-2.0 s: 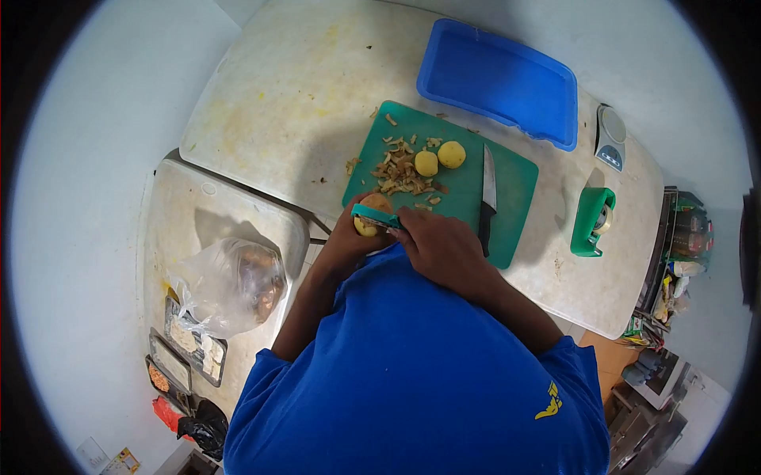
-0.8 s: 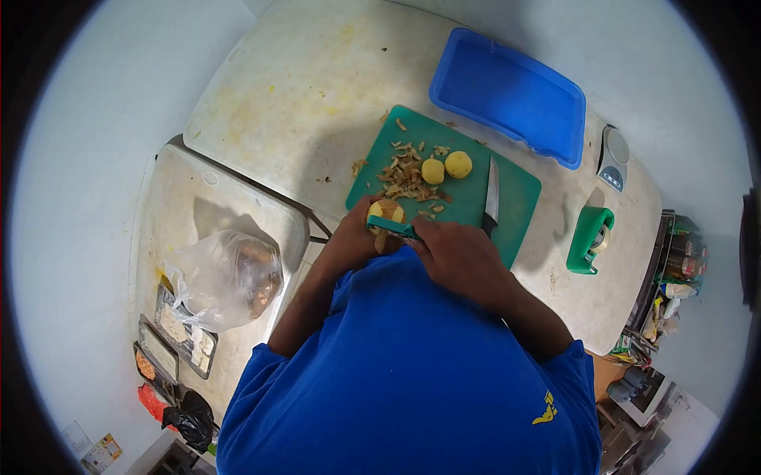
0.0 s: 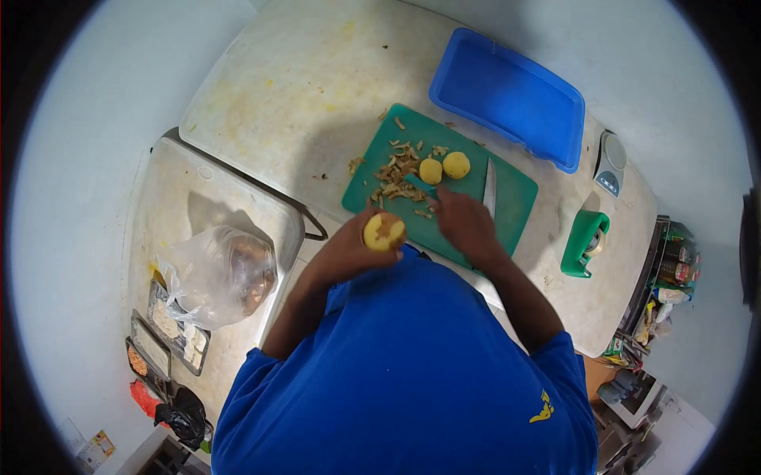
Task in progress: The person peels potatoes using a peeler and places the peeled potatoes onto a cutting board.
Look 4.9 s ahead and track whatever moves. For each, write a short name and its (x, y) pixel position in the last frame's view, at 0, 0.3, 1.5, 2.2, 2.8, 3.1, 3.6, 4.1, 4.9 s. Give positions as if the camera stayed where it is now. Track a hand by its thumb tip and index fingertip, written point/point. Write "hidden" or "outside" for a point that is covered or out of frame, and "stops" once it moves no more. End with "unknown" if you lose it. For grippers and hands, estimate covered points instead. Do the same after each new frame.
partly peeled potato: (384, 232) (384, 220) (375, 216) (374, 221) (377, 229) (382, 228) (377, 223) (384, 233) (385, 227)
teal vegetable peeler: (422, 185) (443, 169) (380, 226) (402, 214) (438, 189) (389, 184) (398, 212) (424, 206) (428, 172)
left hand: (396, 251)/(386, 217) (400, 244)/(388, 201) (393, 236)/(374, 204) (390, 241)/(372, 206) (393, 255)/(379, 209) (393, 246)/(379, 203) (391, 243)/(377, 207) (399, 257)/(389, 214) (402, 250)/(385, 203)
right hand: (429, 208)/(440, 206) (449, 183)/(458, 183) (396, 240)/(408, 237) (417, 230)/(430, 226) (441, 205)/(454, 202) (384, 226)/(403, 206) (408, 228)/(421, 220) (436, 218)/(448, 216) (421, 192)/(437, 184)

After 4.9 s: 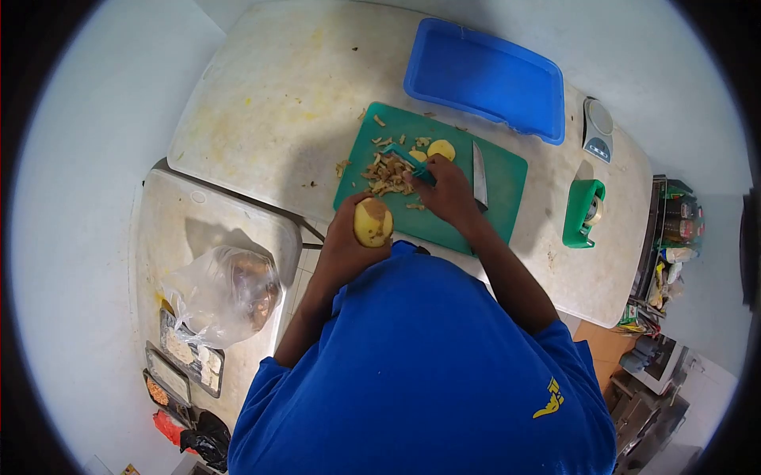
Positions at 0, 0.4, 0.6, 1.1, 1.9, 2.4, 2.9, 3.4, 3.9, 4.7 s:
partly peeled potato: (373, 222) (369, 224) (372, 226) (373, 224) (382, 225) (374, 214) (369, 218) (378, 240) (372, 228) (375, 218)
teal vegetable peeler: (409, 163) (383, 227) (382, 231) (419, 187) (416, 165) (388, 214) (380, 221) (409, 189) (376, 223) (389, 172)
left hand: (393, 242)/(370, 199) (389, 240)/(364, 210) (389, 243)/(368, 214) (395, 243)/(370, 199) (399, 249)/(379, 195) (395, 231)/(370, 195) (387, 237)/(365, 204) (398, 260)/(374, 217) (392, 246)/(365, 208) (396, 234)/(369, 200)
right hand: (405, 183)/(420, 173) (399, 238)/(408, 228) (399, 243)/(409, 231) (426, 207)/(439, 198) (409, 183)/(420, 180) (403, 225)/(415, 221) (395, 234)/(406, 223) (415, 204)/(426, 203) (392, 237)/(404, 231) (381, 211)/(403, 178)

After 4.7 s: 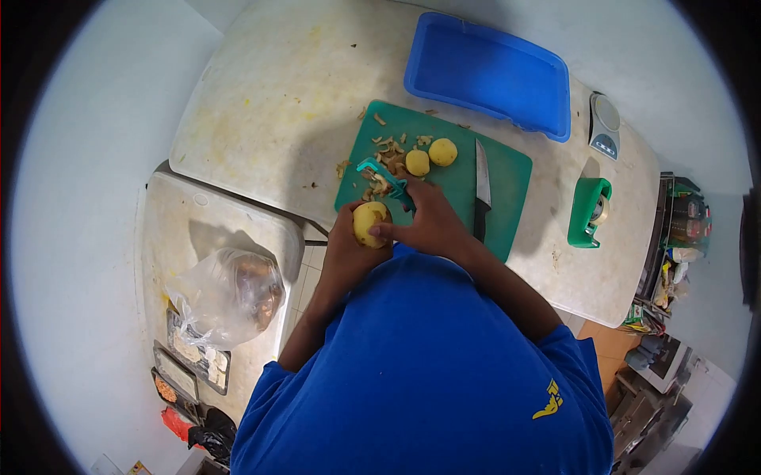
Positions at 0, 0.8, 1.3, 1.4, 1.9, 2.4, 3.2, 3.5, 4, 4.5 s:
partly peeled potato: (372, 224) (360, 208) (357, 217) (353, 212) (358, 212) (366, 214) (370, 209) (363, 204) (358, 215) (361, 225)
teal vegetable peeler: (385, 178) (374, 211) (414, 183) (418, 178) (373, 209) (426, 167) (433, 164) (392, 186) (363, 214) (361, 222)
left hand: (393, 240)/(367, 205) (384, 222)/(350, 191) (387, 231)/(350, 192) (381, 225)/(344, 188) (386, 228)/(351, 193) (391, 230)/(358, 191) (349, 206)/(374, 190) (336, 197)/(370, 187) (333, 197)/(369, 188) (342, 206)/(373, 200)
right hand: (377, 219)/(401, 184) (386, 224)/(399, 218) (420, 197)/(430, 194) (424, 193)/(434, 192) (386, 224)/(398, 214) (412, 193)/(428, 187) (427, 177)/(445, 172) (409, 207)/(418, 198) (383, 228)/(394, 222) (381, 235)/(391, 228)

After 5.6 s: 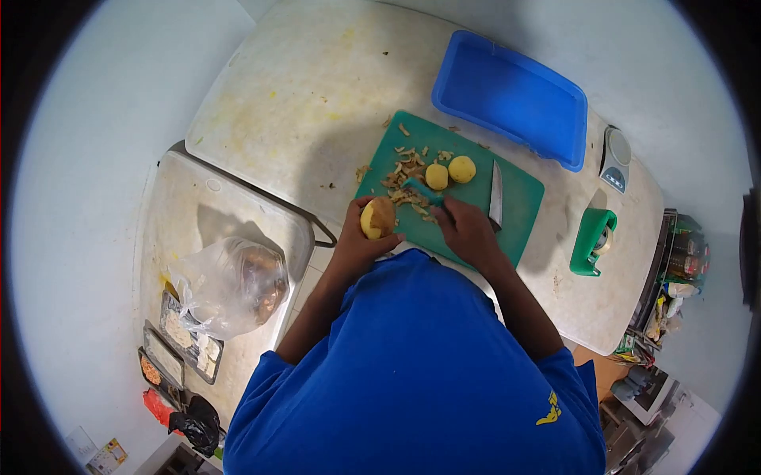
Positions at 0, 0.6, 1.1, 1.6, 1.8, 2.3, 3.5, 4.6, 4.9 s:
partly peeled potato: (378, 218) (385, 218) (390, 230) (387, 222) (388, 226) (379, 217) stops
teal vegetable peeler: (424, 191) (388, 225) (440, 189) (400, 219) (402, 217) (442, 179) (381, 221) (403, 215) (388, 223)
left hand: (401, 238)/(378, 198) (404, 233)/(388, 203) (404, 248)/(391, 202) (401, 240)/(385, 199) (400, 243)/(384, 202) (405, 237)/(385, 197) (357, 201)/(387, 207) (349, 200)/(385, 197) (358, 203)/(390, 201)
right hand: (433, 210)/(444, 212) (404, 240)/(416, 235) (447, 205)/(457, 210) (418, 238)/(429, 238) (422, 234)/(432, 234) (451, 199)/(460, 203) (399, 239)/(410, 233) (418, 234)/(432, 237) (405, 240)/(418, 239)

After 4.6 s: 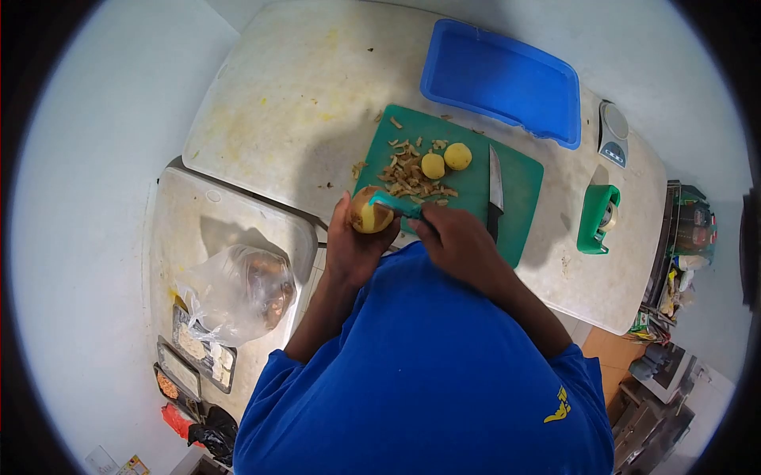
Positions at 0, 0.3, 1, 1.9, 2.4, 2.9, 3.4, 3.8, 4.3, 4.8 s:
partly peeled potato: (372, 210) (375, 212) (373, 212) (384, 229) (384, 216) (376, 213) (382, 226) (382, 218) (386, 211) (374, 213)
teal vegetable peeler: (397, 204) (382, 214) (376, 218) (403, 199) (402, 169) (388, 212) (408, 191) (435, 173) (401, 210) (426, 180)
left hand: (342, 195)/(378, 189) (352, 197)/(385, 193) (350, 197)/(377, 192) (361, 211)/(388, 209) (396, 241)/(387, 189) (392, 234)/(385, 193) (395, 255)/(389, 202) (401, 250)/(388, 192) (404, 241)/(388, 185) (393, 232)/(377, 194)
right hand: (414, 222)/(429, 224) (401, 229)/(415, 227) (395, 235)/(408, 230) (417, 215)/(430, 217) (418, 187)/(430, 194) (409, 226)/(421, 224) (422, 204)/(436, 207) (446, 191)/(459, 198) (418, 225)/(433, 226) (436, 198)/(445, 206)

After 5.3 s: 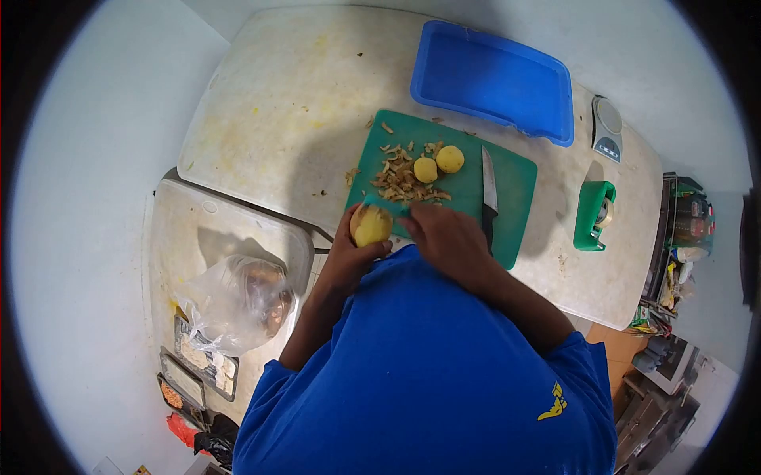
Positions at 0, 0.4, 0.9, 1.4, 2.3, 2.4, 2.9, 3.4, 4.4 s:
partly peeled potato: (371, 226) (374, 222) (371, 227) (383, 212) (373, 218) (377, 221) (377, 224) stops
teal vegetable peeler: (388, 207) (422, 183) (438, 178) (424, 185) (383, 221) (381, 221) (378, 230) (409, 194) (421, 187)
left hand: (388, 247)/(370, 205) (394, 248)/(377, 198) (351, 251)/(378, 208) (401, 231)/(370, 187) (350, 197)/(383, 196) (354, 200)/(384, 200) (355, 205)/(386, 200) stops
right hand: (407, 219)/(423, 222) (434, 202)/(445, 206) (444, 196)/(456, 205) (404, 220)/(409, 200) (398, 230)/(408, 229) (397, 232)/(409, 231) (393, 242)/(406, 238) (417, 214)/(432, 215) (428, 202)/(440, 206)

